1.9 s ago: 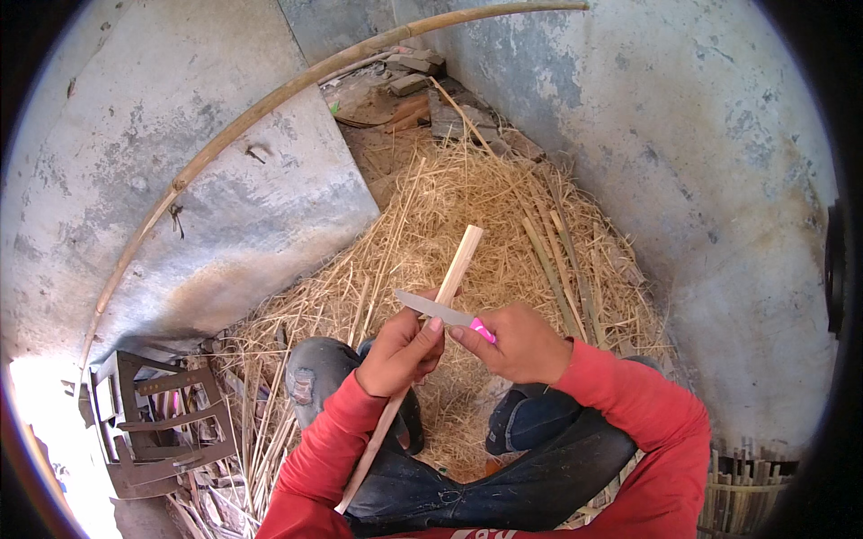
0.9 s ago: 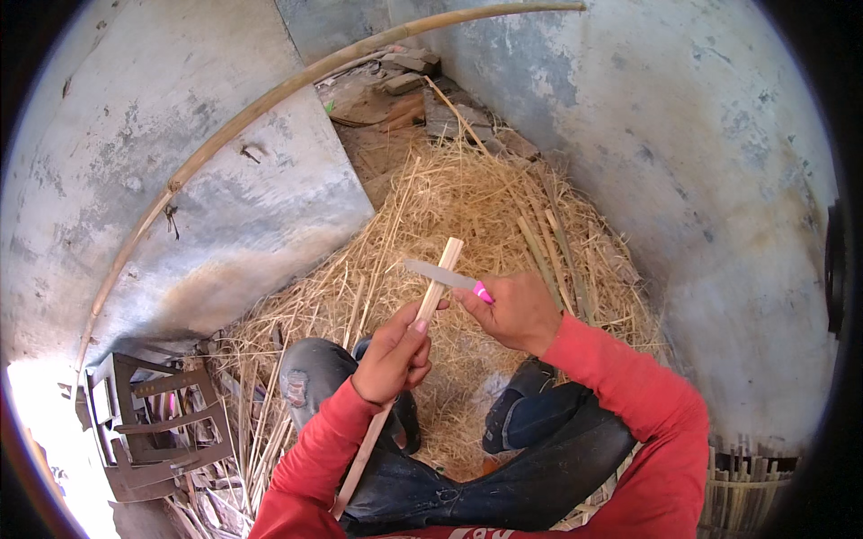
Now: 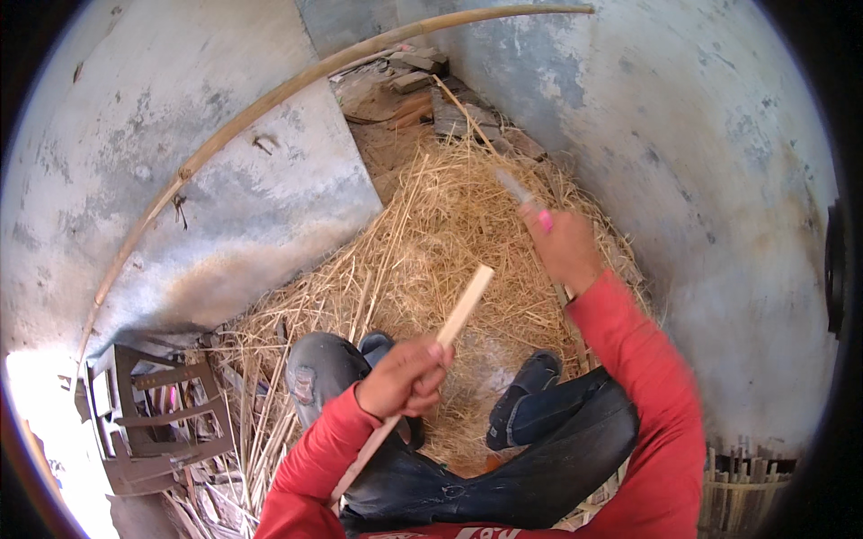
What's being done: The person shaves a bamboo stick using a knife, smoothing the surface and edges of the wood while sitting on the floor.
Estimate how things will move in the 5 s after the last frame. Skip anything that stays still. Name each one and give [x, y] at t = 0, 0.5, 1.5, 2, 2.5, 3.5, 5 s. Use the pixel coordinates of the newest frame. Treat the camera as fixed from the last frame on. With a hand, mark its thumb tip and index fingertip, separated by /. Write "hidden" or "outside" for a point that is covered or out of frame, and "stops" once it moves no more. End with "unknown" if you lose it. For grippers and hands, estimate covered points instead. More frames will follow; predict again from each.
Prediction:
flat bamboo strip: [413, 383] [401, 375] [410, 367] [480, 398] [437, 356] [442, 361] [444, 358]
knife with pink handle: [535, 210] [538, 55] hidden hidden [501, 202] [586, 240] [476, 295]
left hand: [436, 343]/[445, 363] [426, 323]/[434, 345] [427, 309]/[438, 340] [529, 366]/[541, 352] [446, 312]/[467, 319] [454, 313]/[469, 288] [456, 310]/[487, 289]
right hand: [525, 212]/[540, 242] [530, 56]/[559, 58] [474, 267]/[480, 259] [455, 271]/[457, 267] [491, 208]/[508, 229] [581, 231]/[579, 255] [492, 302]/[475, 270]

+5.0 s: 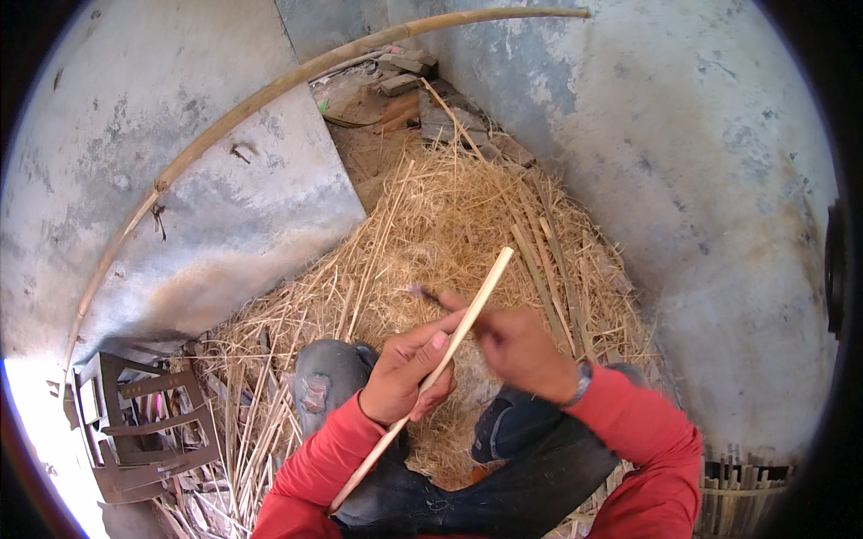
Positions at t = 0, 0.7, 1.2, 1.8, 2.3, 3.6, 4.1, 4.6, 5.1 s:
flat bamboo strip: [426, 384] [462, 358] [450, 355] [448, 352] [433, 348] [444, 352] [483, 336] [459, 318] [471, 324]
knife with pink handle: [461, 315] [583, 207] [552, 229] [566, 217] [530, 228] [543, 237] [609, 196] [507, 263] [560, 214]
left hand: [439, 335]/[472, 311] [444, 389]/[460, 343] [438, 380]/[451, 336] [438, 366]/[459, 322] [427, 356]/[451, 311] [439, 360]/[462, 321] [441, 403]/[457, 361] [430, 382]/[442, 342] [440, 387]/[451, 345]
right hand: [478, 322]/[461, 289] [559, 217]/[559, 198] [554, 236]/[553, 195] [571, 225]/[568, 189] [530, 251]/[522, 213] [520, 255]/[541, 199] [594, 194]/[610, 161] [511, 280]/[503, 251] [553, 228]/[552, 196]

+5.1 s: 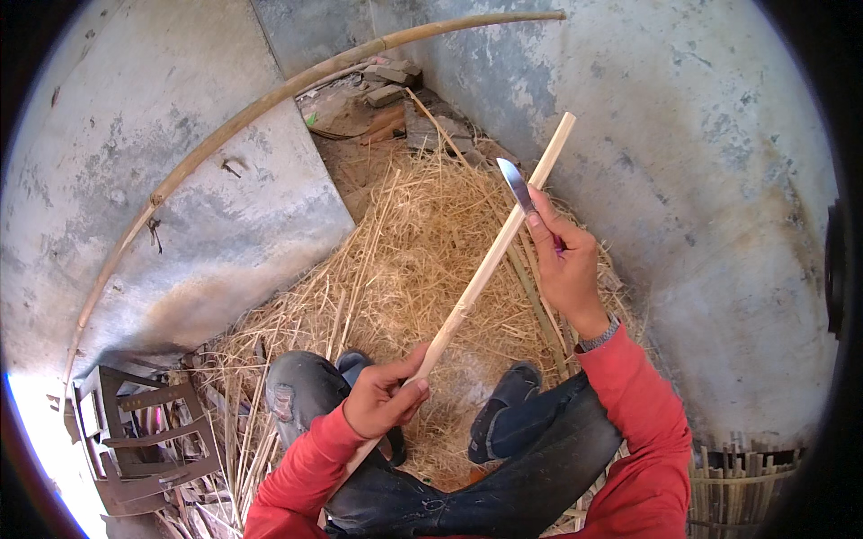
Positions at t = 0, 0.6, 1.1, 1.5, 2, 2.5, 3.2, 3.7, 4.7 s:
flat bamboo strip: [452, 323] [441, 307] [451, 311] [453, 316] [452, 325] [454, 320] [443, 312] [439, 319] [476, 325]
knife with pink handle: [531, 213] [448, 321] [535, 214] [549, 209] [544, 210] [533, 193] [497, 232] [464, 283] [531, 241]
left hand: [424, 386]/[434, 345] [416, 375]/[422, 332] [420, 386]/[428, 344] [420, 391]/[435, 349] [418, 396]/[434, 358] [423, 390]/[439, 350] [417, 377]/[430, 336] [419, 375]/[433, 335] [436, 395]/[452, 355]
right hand: [525, 226]/[524, 196] [451, 324]/[435, 288] [539, 224]/[539, 186] [548, 223]/[549, 188] [547, 218]/[543, 185] [532, 213]/[523, 189] [489, 268]/[480, 233] [474, 293]/[457, 264] [502, 261]/[533, 200]

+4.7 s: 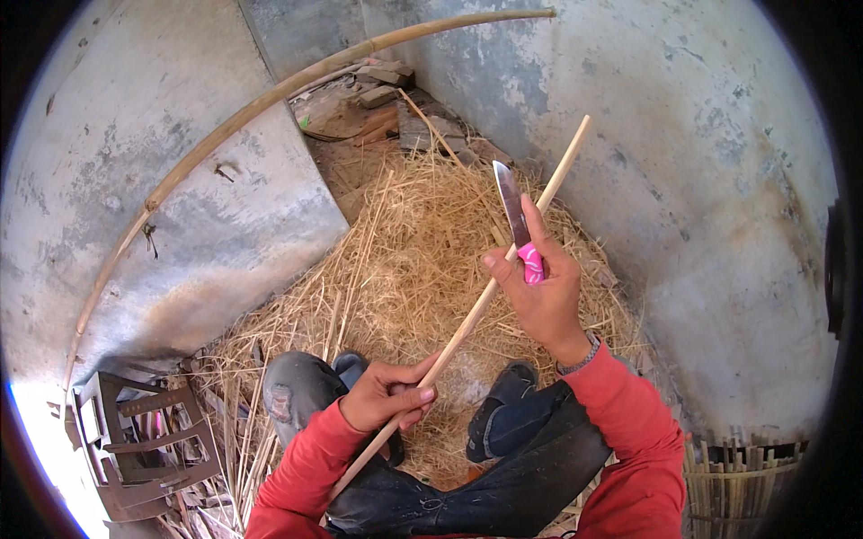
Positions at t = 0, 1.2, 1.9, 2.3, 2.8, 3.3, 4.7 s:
flat bamboo strip: [469, 323] [442, 329] [459, 336] [453, 334] [482, 324] [486, 306] [439, 313]
knife with pink handle: [522, 239] [567, 272] [550, 243] [486, 287] [556, 225] [561, 210] [485, 245]
left hand: [431, 394]/[446, 354] [419, 392]/[412, 391] [426, 399]/[436, 384] [428, 391]/[432, 367] [429, 401]/[444, 398] [433, 404]/[442, 368] [412, 392]/[423, 343]
right hand: [493, 260]/[523, 198] [570, 270]/[575, 278] [549, 239]/[538, 245] [484, 287]/[471, 299] [558, 212]/[536, 220] [562, 218]/[564, 186] [504, 262]/[489, 232]

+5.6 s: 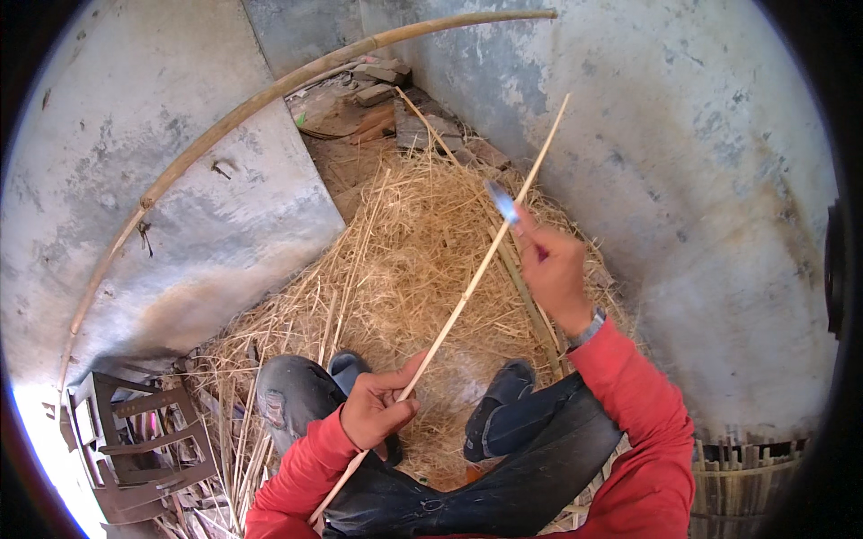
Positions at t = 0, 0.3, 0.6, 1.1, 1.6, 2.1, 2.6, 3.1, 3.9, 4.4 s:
flat bamboo strip: [452, 318] [434, 309] [420, 307] [425, 312] [433, 301] [462, 311] [425, 304] [476, 310] [478, 295] [459, 292]
knife with pink handle: [516, 224] [446, 282] [446, 290] [424, 308] [429, 322] [538, 205] [455, 272] [523, 251] [544, 224] [445, 318]
left hand: [413, 404]/[425, 353] [404, 395]/[414, 343] [399, 392]/[406, 339] [401, 389]/[411, 337] [405, 388]/[414, 335] [424, 401]/[427, 352] [406, 381]/[415, 333] [436, 399]/[434, 349] [421, 394]/[434, 353] [414, 385]/[425, 339]
right hand: [519, 242]/[509, 221] [475, 296]/[451, 263] [465, 301]/[448, 278] [455, 312]/[430, 289] [449, 330]/[424, 305] [536, 213]/[542, 181] [465, 288]/[459, 244] [490, 248]/[483, 249] [544, 233]/[550, 195] [472, 327]/[442, 295]

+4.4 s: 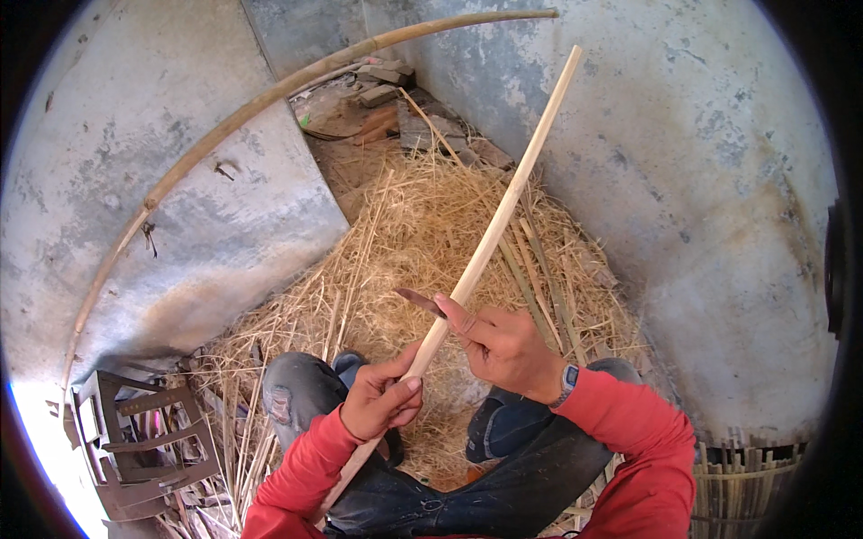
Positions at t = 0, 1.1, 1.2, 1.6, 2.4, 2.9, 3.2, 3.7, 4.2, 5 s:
flat bamboo strip: [461, 292] [452, 293] [443, 297] [447, 293] [288, 295] [398, 326] [446, 318] [439, 298] [421, 303] [429, 310]
knife with pink handle: [446, 318] [478, 251] [437, 314] [516, 242] [531, 269] [564, 260] [589, 253] [568, 224] [439, 316] [422, 334]
left hand: [415, 385]/[427, 339] [410, 375]/[426, 333] [408, 369]/[425, 331] [406, 366]/[424, 334] [280, 279]/[309, 247] [452, 348]/[475, 331] [438, 352]/[439, 319] [415, 338]/[406, 346] [416, 330]/[411, 326] [413, 336]/[402, 349]
right hand: [474, 327]/[443, 295] [490, 284]/[465, 235] [464, 324]/[432, 291] [517, 253]/[519, 209] [507, 264]/[502, 257] [546, 233]/[540, 245] [583, 214]/[577, 222] [565, 229]/[561, 203] [456, 329]/[444, 291] [427, 353]/[441, 365]

